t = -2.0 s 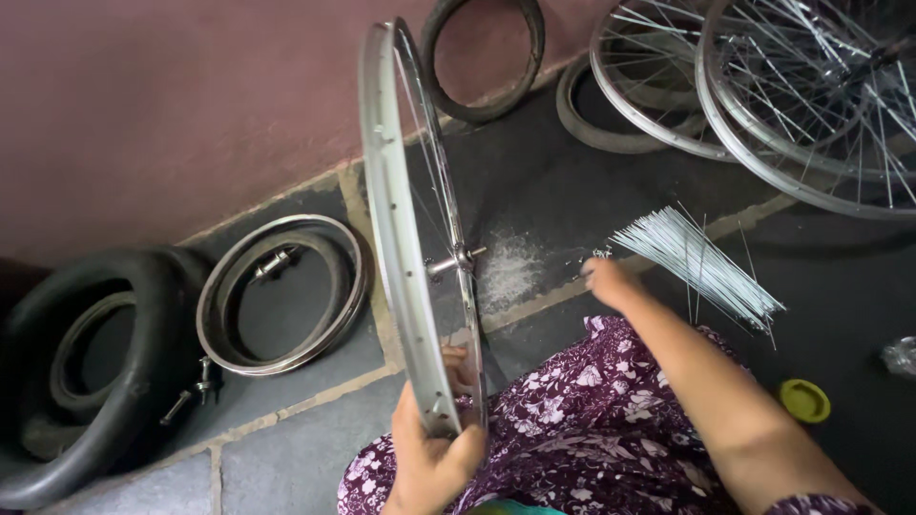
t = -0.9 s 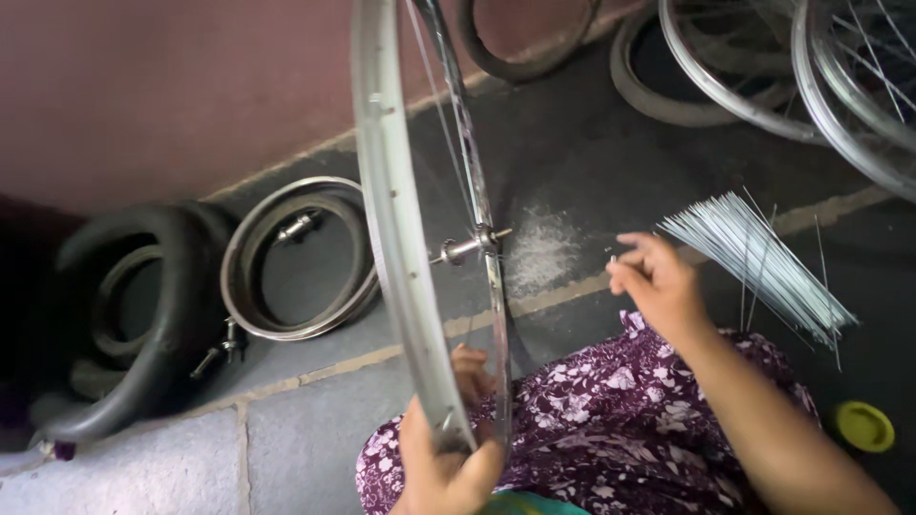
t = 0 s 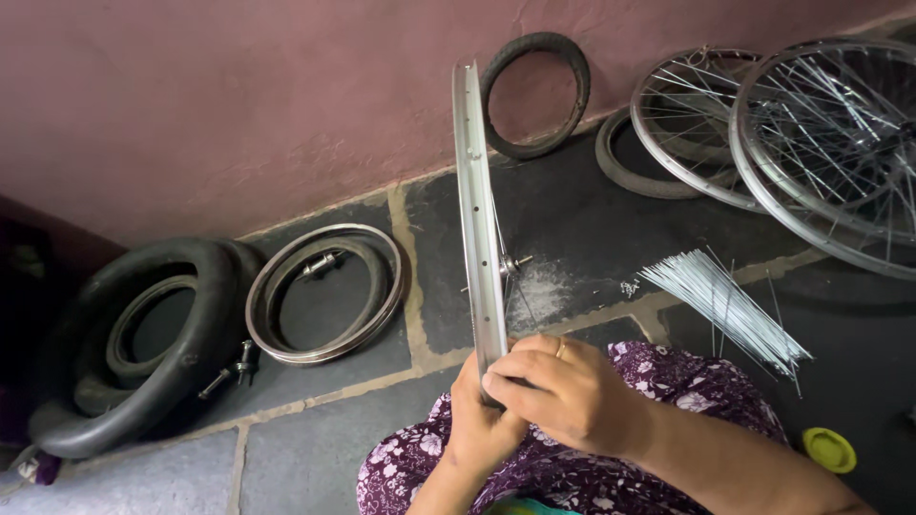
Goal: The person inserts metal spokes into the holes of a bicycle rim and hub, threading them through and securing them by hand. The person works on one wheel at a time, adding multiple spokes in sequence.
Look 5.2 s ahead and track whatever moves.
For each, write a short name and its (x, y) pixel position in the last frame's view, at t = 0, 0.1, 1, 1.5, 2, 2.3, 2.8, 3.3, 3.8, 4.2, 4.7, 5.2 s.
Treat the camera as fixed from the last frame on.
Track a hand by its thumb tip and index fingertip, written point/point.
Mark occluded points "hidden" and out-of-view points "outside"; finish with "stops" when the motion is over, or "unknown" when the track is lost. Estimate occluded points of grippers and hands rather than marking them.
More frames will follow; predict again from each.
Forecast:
silver bicycle rim with hub and a few spokes: (484, 250) (480, 250) (459, 256) (461, 255) (459, 257) (455, 270) (446, 273) (448, 231) (455, 250) (461, 269) stops
left hand: (527, 385)/(516, 348) (526, 387)/(512, 351) (515, 389)/(497, 366) (514, 388)/(501, 359) (494, 398)/(478, 362) (476, 409)/(472, 376) (471, 406)/(468, 371) (470, 345)/(443, 306) (483, 362)/(468, 332) (495, 392)/(476, 349) (497, 396)/(478, 349) (490, 395)/(465, 348)
right hand: (510, 399)/(491, 376) (503, 399)/(491, 374) (474, 401)/(466, 380) (472, 399)/(467, 376) (455, 407)/(453, 393) (521, 266)/(524, 256) (485, 279)/(496, 284) (497, 310)/(490, 310) (517, 305)/(519, 313) (489, 299)/(490, 311) (472, 296)/(464, 307) (473, 294)/(473, 307)

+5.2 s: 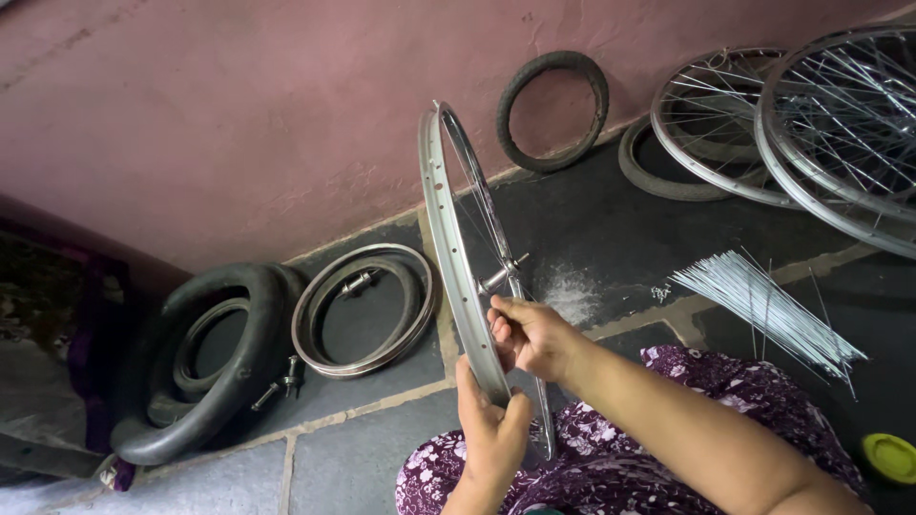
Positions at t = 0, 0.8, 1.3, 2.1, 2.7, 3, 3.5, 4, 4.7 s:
silver bicycle rim with hub and a few spokes: (484, 278) (492, 272) (487, 248) (479, 244) (501, 262) (508, 267) (500, 269) stops
small metal spoke nipple: hidden hidden hidden (612, 263) (523, 336) (522, 339) (520, 345) (519, 350) (517, 360)
left hand: (519, 393)/(493, 347) (518, 376)/(504, 315) (511, 376)/(502, 330) (509, 381)/(503, 332) (547, 374)/(531, 325) (555, 373)/(544, 334) (554, 372)/(534, 331) (558, 373)/(538, 337) (552, 376)/(535, 345)
right hand: (501, 299)/(500, 311) (501, 308)/(496, 325) (636, 284)/(639, 275) (602, 261)/(608, 250) (539, 351)/(533, 340) (542, 373)/(526, 356) (535, 371)/(519, 357) (536, 380)/(519, 358) (513, 370)/(519, 355)

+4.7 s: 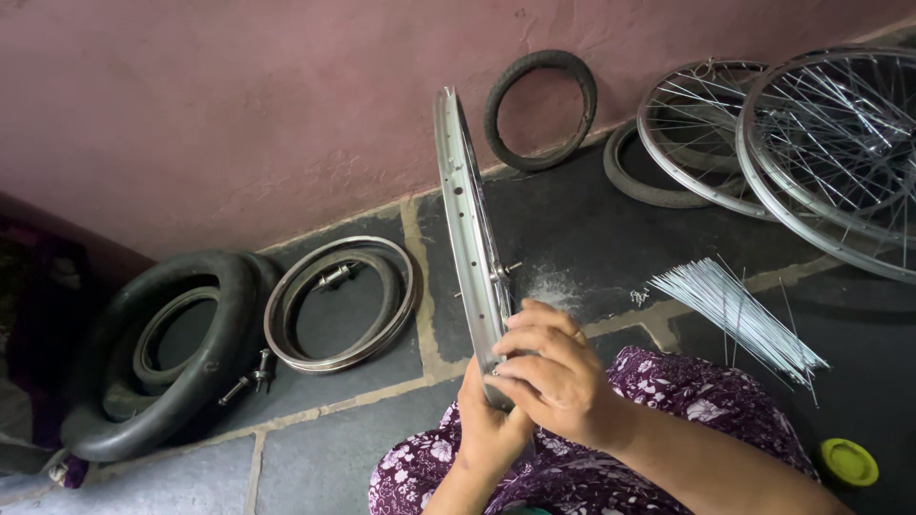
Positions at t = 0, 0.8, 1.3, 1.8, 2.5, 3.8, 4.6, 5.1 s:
silver bicycle rim with hub and a few spokes: (479, 272) (481, 269) (470, 279) (463, 282) (458, 235) (479, 279) stops
small metal spoke nipple: (495, 370) (468, 378) (456, 381) (454, 388) hidden hidden hidden hidden
left hand: (529, 384)/(513, 352) (532, 389)/(512, 358) (491, 412)/(480, 348) (487, 416)/(481, 363) (490, 338)/(457, 300) (502, 370)/(480, 313) (502, 370)/(481, 323) (498, 380)/(480, 309)
right hand: (490, 380)/(497, 365) (488, 384)/(498, 367) (524, 321)/(530, 314) (487, 296)/(504, 293) (513, 319)/(506, 306) (488, 306)/(488, 278) (489, 338)/(478, 302) (571, 299)/(566, 278)

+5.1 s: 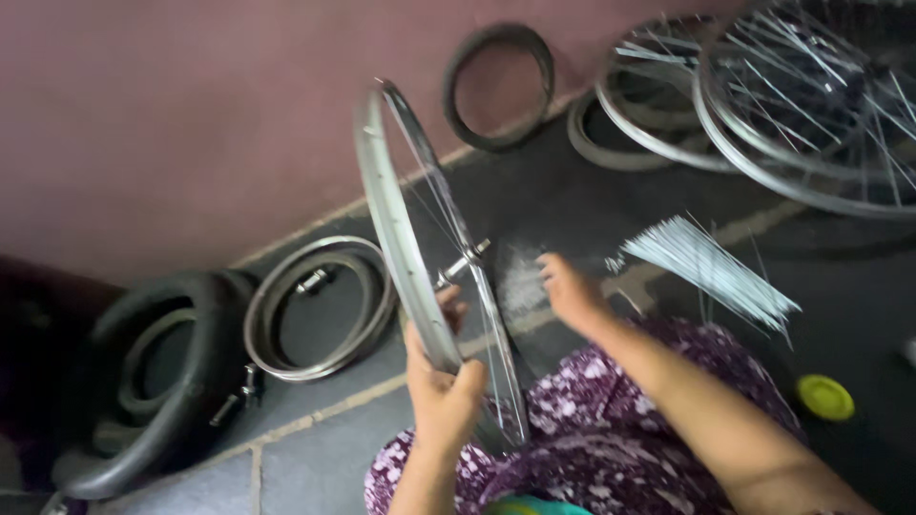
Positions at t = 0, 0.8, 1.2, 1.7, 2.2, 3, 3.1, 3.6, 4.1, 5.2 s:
silver bicycle rim with hub and a few spokes: (444, 267) (444, 232) (461, 226) (457, 240) (434, 263) (424, 263) (427, 261) (442, 251) (441, 249) (426, 248)
small metal spoke nipple: hidden hidden hidden (532, 260) (465, 327) hidden hidden hidden hidden (373, 341)
left hand: (471, 366)/(445, 297) (484, 367)/(467, 308) (497, 361)/(487, 299) (503, 352)/(487, 303) (507, 349)/(482, 310) (511, 347)/(481, 325) (512, 347)/(481, 325) (520, 359)/(488, 325) (517, 363)/(487, 326) (407, 374)/(362, 305)
right hand: (544, 274)/(537, 255) (577, 272)/(574, 274) (568, 258)/(568, 258) (534, 263)/(526, 259) (485, 342)/(471, 325) (469, 361)/(445, 339) (467, 358)/(454, 341) (465, 365)/(467, 343) (481, 368)/(468, 352) (531, 320)/(527, 300)

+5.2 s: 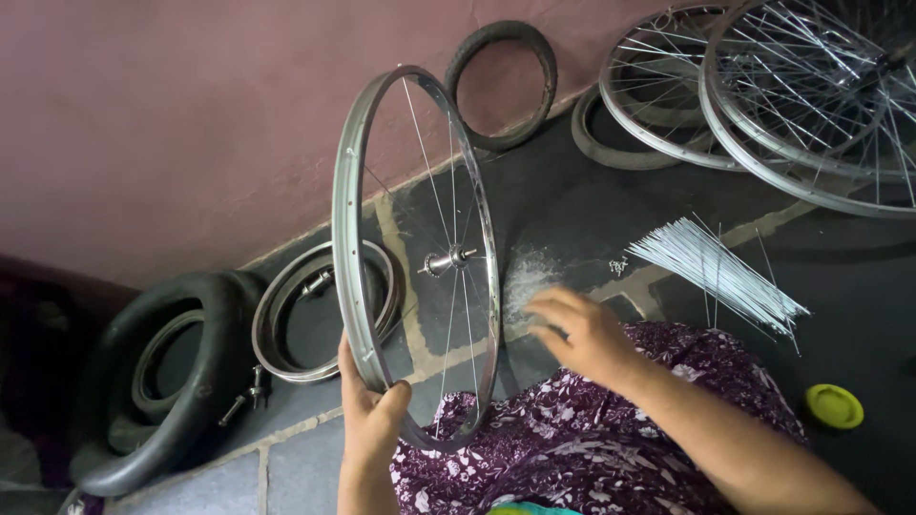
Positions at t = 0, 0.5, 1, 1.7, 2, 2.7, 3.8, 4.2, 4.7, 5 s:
silver bicycle rim with hub and a few spokes: (419, 259) (451, 267) (421, 286) (395, 271) (374, 265) (479, 256) (468, 238) (454, 230) (451, 246) (516, 234)
left hand: (400, 387)/(355, 317) (498, 361)/(423, 320) (476, 282)/(461, 264) (450, 247)/(438, 250) (438, 241)/(423, 241) (485, 260)/(474, 264) (458, 228)/(446, 235) (445, 228)/(436, 232) (458, 245)/(457, 247) (484, 250)/(489, 248)
right hand: (526, 331)/(521, 311) (498, 426)/(473, 386) (518, 410)/(491, 393) (506, 405)/(493, 413) (504, 380)/(500, 381) (546, 286)/(531, 279) (515, 378)/(495, 360) (515, 374)/(501, 368) (523, 323)/(496, 321) (578, 244)/(539, 213)

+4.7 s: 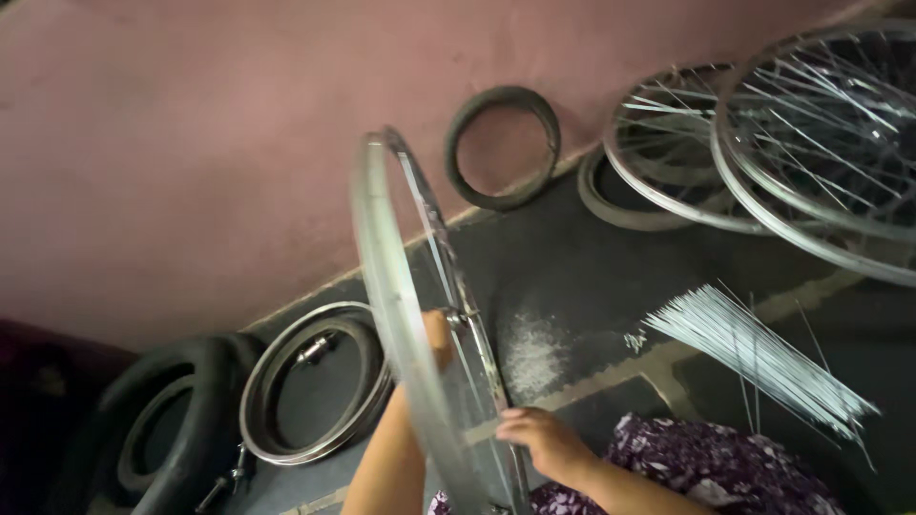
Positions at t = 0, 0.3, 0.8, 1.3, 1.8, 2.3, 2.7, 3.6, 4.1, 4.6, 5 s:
silver bicycle rim with hub and a few spokes: (437, 329) (501, 327) (485, 299) (450, 318) (429, 339) (377, 356) (398, 349) (414, 337) (411, 355) (415, 355) (449, 347)
left hand: (447, 325)/(447, 327) (474, 335)/(481, 331) (454, 308)/(461, 312) (455, 317)/(458, 314) (451, 326)/(454, 321) (439, 344)/(433, 345) (443, 342)/(435, 345) (466, 337)/(456, 334) (470, 343)/(462, 343) (485, 346)/(477, 343) (497, 346)/(488, 343)
right hand: (519, 429)/(486, 425) (560, 370)/(515, 319) (459, 494)/(432, 446) (494, 466)/(479, 461) (506, 429)/(506, 433) (381, 493)/(350, 383) outside/(353, 514) outside (734, 378)/(754, 371) (744, 371)/(760, 372) (615, 355)/(622, 347)

